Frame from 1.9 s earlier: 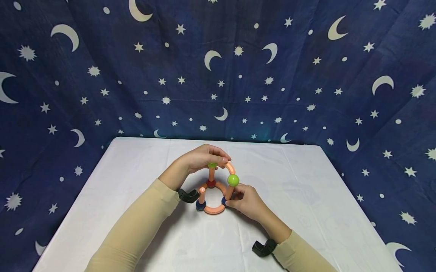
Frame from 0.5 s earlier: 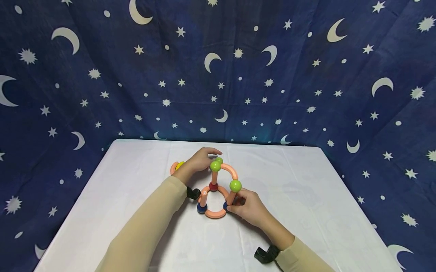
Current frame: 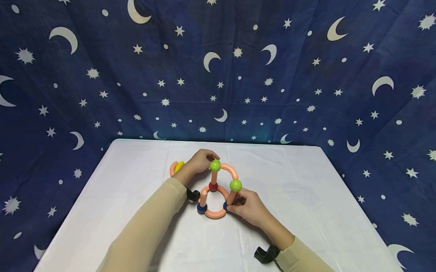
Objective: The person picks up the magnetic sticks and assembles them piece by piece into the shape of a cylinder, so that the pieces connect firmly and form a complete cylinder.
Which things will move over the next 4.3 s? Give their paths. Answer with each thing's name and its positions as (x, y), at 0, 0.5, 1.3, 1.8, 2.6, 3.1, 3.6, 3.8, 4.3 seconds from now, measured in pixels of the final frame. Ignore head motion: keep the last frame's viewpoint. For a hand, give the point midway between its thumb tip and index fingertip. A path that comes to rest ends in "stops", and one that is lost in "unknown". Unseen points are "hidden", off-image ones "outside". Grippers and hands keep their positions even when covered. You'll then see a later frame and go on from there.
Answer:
green magnetic ball: (212, 161) (203, 163) (194, 179) (201, 183) (204, 188) stops
left hand: (218, 163) (205, 163) (196, 179) (203, 183) (206, 188) (206, 188) (207, 185) (199, 178) (178, 166)

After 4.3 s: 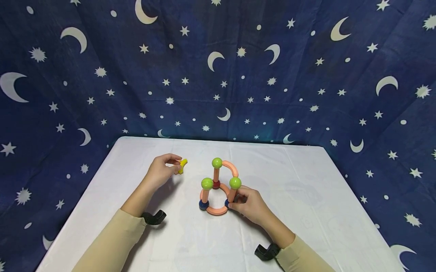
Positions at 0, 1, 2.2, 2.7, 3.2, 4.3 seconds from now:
peach curved magnetic stick: (176, 164) (174, 166) (193, 160) (200, 163) (202, 164) (205, 165)
left hand: (181, 163) (171, 169) (197, 161) (203, 163) (205, 164) (207, 167)

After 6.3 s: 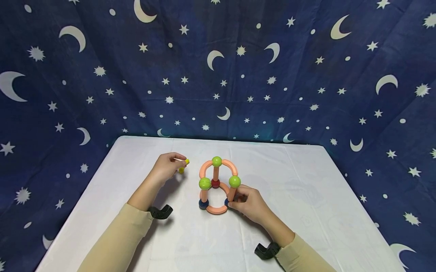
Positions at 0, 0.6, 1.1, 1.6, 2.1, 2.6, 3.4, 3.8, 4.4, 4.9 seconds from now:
yellow curved magnetic stick: (184, 165) (185, 166) (179, 167) (173, 170) (177, 181) (181, 191) (194, 196) (196, 192) stops
left hand: (186, 161) (184, 165) (178, 170) (174, 170) (179, 182) (184, 191) (197, 195) (198, 192) stops
right hand: (230, 204) (230, 204) (229, 205) (228, 208) (225, 210) (220, 214) (212, 213) stops

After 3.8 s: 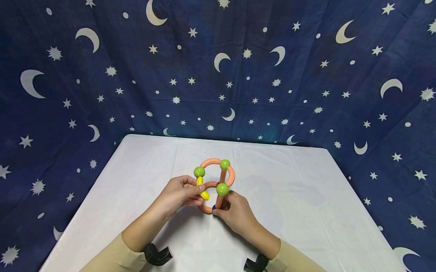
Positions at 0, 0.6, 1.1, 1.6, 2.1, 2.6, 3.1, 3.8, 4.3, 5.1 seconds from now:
left hand: (204, 189) (204, 188) (204, 188) (205, 188) (204, 186) (203, 189) (203, 188) (202, 187) (197, 186) (193, 194)

